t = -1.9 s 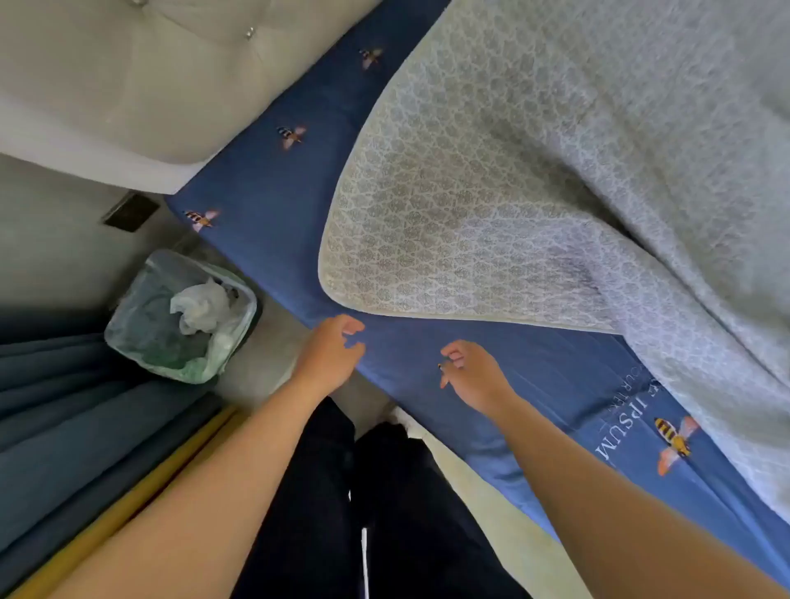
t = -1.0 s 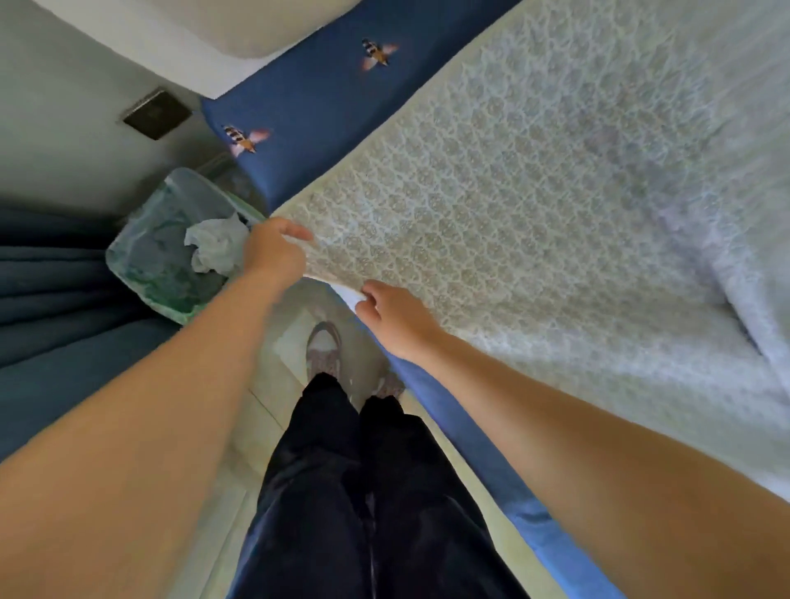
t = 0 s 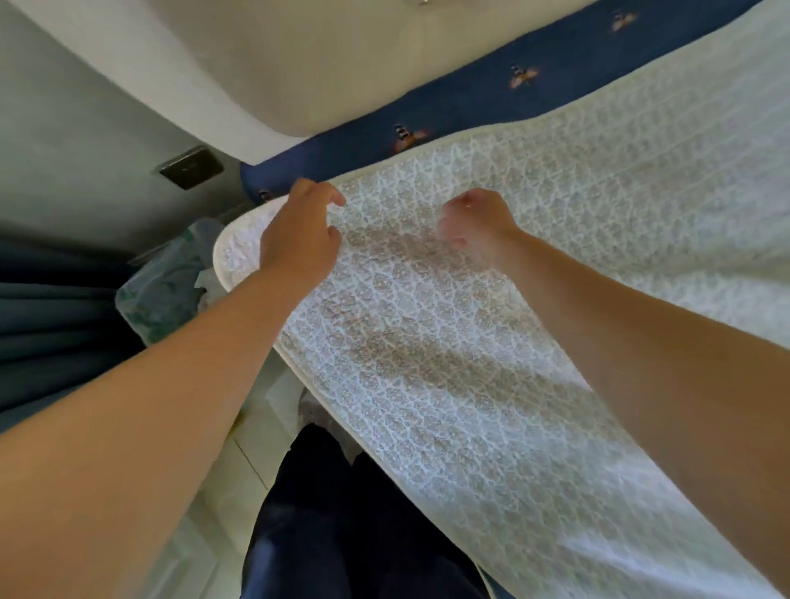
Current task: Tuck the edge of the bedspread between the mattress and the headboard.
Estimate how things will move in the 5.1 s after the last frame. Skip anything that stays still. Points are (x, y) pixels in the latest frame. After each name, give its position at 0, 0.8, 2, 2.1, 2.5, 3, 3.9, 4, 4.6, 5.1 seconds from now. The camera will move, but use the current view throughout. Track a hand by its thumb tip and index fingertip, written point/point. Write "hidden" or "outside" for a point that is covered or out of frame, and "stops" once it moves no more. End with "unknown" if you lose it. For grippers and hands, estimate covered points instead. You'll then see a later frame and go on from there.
grey patterned quilted bedspread: (531, 333) (499, 301) (438, 311) (431, 311) (415, 293) (436, 300) (562, 298) (562, 298) (547, 249) (557, 207)
left hand: (332, 219)/(338, 194) (377, 171)/(359, 174) (260, 219)/(246, 236) (251, 221)/(244, 236) (180, 201)/(198, 211) (207, 216)/(186, 188) (485, 189)/(487, 163) (498, 163)/(501, 139) (525, 139)/(544, 98) (467, 109)/(520, 66)
right hand: (447, 209)/(445, 216) (501, 124)/(490, 148) (300, 143)/(310, 191) (300, 156)/(306, 187) (283, 145)/(275, 178) (292, 164)/(281, 171) (562, 172)/(546, 172) (572, 142)/(558, 136) (576, 66)/(568, 81) (588, 12)/(570, 11)

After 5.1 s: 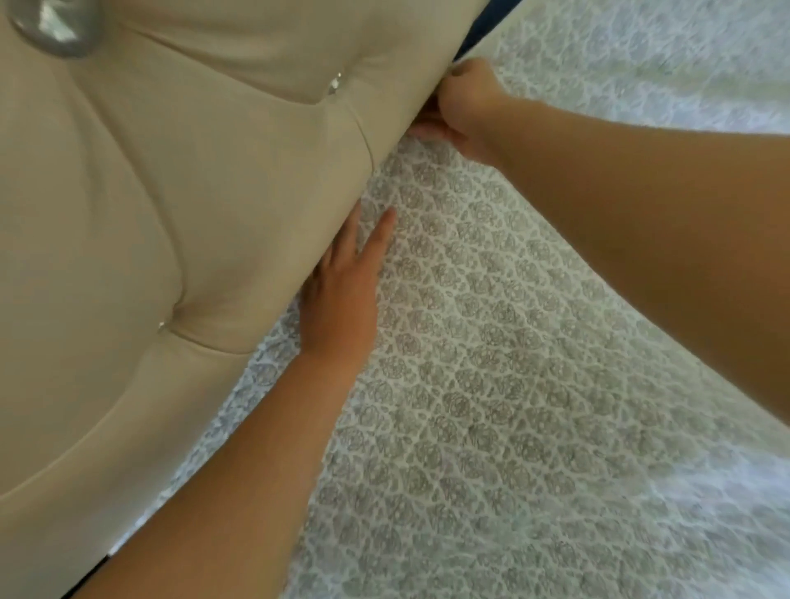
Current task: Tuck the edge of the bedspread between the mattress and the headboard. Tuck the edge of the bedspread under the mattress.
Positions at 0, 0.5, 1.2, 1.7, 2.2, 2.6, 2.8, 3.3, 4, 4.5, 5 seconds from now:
grey patterned quilted bedspread: (531, 346) (558, 340) (647, 211) (635, 179) (624, 148) (596, 169) (520, 318) (520, 318) (520, 318) (520, 318) (543, 411)
left hand: (353, 274)/(387, 202) (393, 281)/(397, 231) (514, 126)/(529, 86) (501, 133)/(520, 95) (495, 138)/(515, 90) (494, 138)/(514, 92) (494, 138)/(510, 98) (431, 177)/(427, 122) outside outside outside
right hand: (439, 84)/(416, 90) (459, 134)/(446, 131) outside unknown

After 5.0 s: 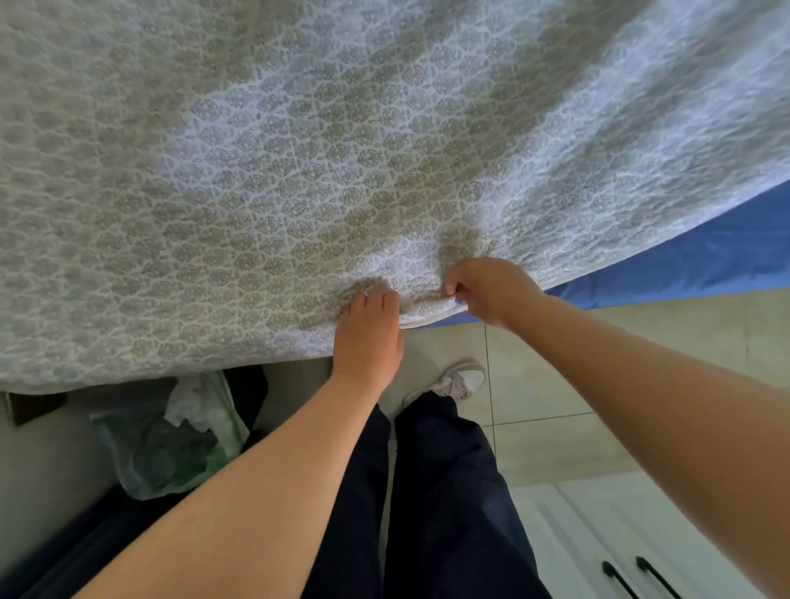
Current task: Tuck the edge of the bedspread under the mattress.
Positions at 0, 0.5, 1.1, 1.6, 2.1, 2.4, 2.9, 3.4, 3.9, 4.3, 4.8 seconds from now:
grey patterned quilted bedspread: (370, 167) (378, 187) (394, 159) (394, 159) (317, 124) (306, 122) (371, 139) (371, 139) (371, 139) (616, 75) (736, 19)
left hand: (391, 320)/(391, 302) (416, 401)/(427, 391) (480, 352)/(485, 340) (243, 360)/(245, 347) (39, 371)/(26, 371) (17, 381)/(13, 379) (4, 409)/outside (329, 325)/(333, 299) (587, 275)/(600, 250) (702, 233)/(723, 207) (785, 180)/(787, 176)
right hand: (463, 287)/(446, 288) (496, 376)/(487, 374) (531, 330)/(515, 330) (310, 322)/(295, 322) (115, 353)/(94, 325) (88, 339)/(86, 340) (62, 361)/(72, 349) (402, 281)/(398, 283) (679, 253)/(664, 244) outside outside

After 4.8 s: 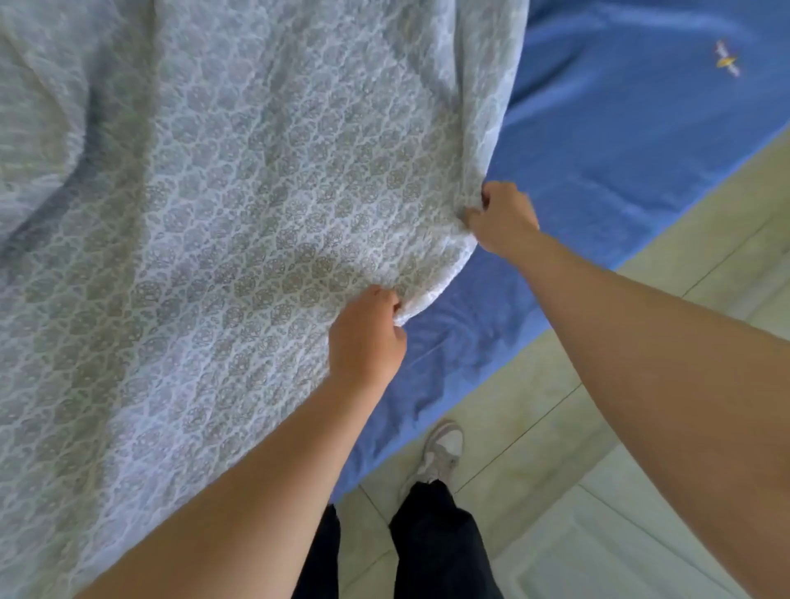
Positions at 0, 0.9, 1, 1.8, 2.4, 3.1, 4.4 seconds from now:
grey patterned quilted bedspread: (222, 222) (333, 278) (346, 276) (337, 147) (424, 149) (551, 162) (686, 49)
left hand: (387, 319)/(393, 307) (477, 415)/(483, 411) (494, 356)/(496, 346) (467, 177)/(453, 161) (596, 193)/(527, 143) (685, 242)/(679, 221) (777, 102)/(755, 96)
right hand: (466, 209)/(480, 215) (528, 341)/(530, 319) (545, 265)/(536, 272) (527, 97)/(501, 80) (569, 15)/(562, 25) (738, 144)/(725, 155) outside

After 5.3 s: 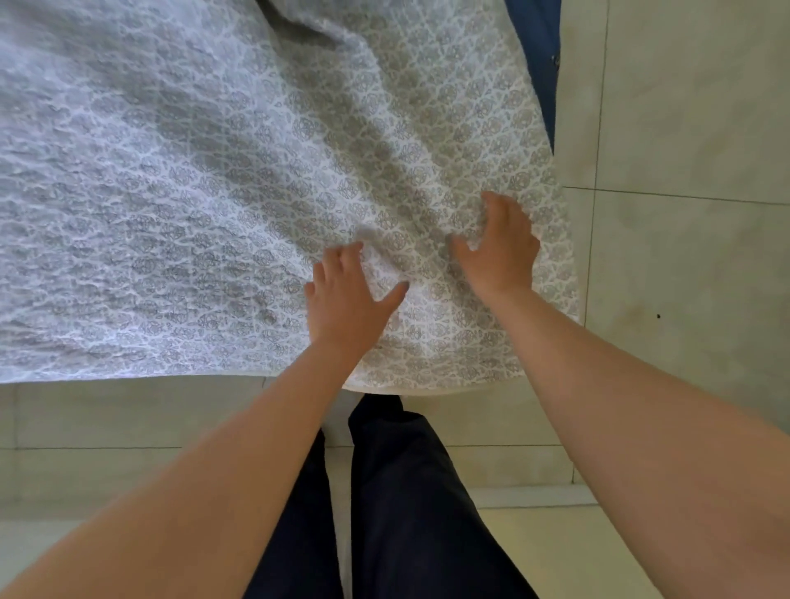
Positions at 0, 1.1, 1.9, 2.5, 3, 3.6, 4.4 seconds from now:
grey patterned quilted bedspread: (284, 191) (284, 191) outside (19, 156) (111, 62) stops
left hand: (404, 283)/(359, 250) (61, 334)/(38, 321) outside/(31, 358) (61, 424)/(85, 428) (140, 386)/(123, 420) (235, 360)/(235, 353) (490, 395)/(484, 386)
right hand: (452, 231)/(483, 196) (136, 329)/(136, 287) (134, 305)/(137, 314) (148, 326)/(123, 347) (122, 301)/(115, 308) (238, 292)/(246, 292) (494, 274)/(488, 283)

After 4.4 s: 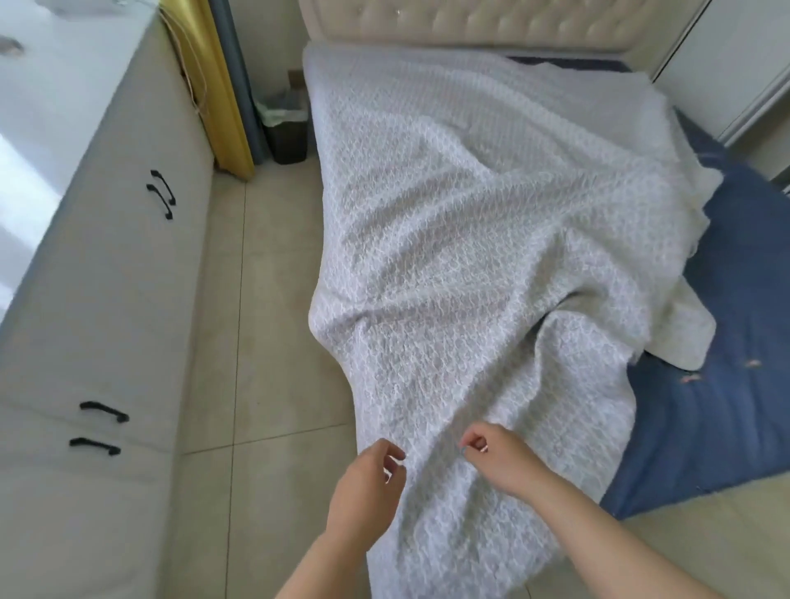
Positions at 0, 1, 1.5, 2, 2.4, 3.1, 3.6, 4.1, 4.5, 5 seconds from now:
grey patterned quilted bedspread: (494, 259) (484, 354) (525, 393) (556, 447) (582, 442) (597, 425) (517, 356) (522, 361) (529, 361) (537, 381)
left hand: (400, 462)/(404, 457) (515, 561)/(518, 527) outside outside outside (697, 522)/(705, 498) (575, 429)/(573, 396) (600, 442)/(572, 397) (606, 416)/(581, 398) (629, 409)/(617, 403)
right hand: (465, 443)/(458, 447) (568, 502)/(561, 500) (598, 590)/outside outside outside (738, 520)/(719, 513) (673, 431)/(654, 421) (604, 391)/(604, 374) (618, 417)/(597, 374) (618, 412)/(610, 392)

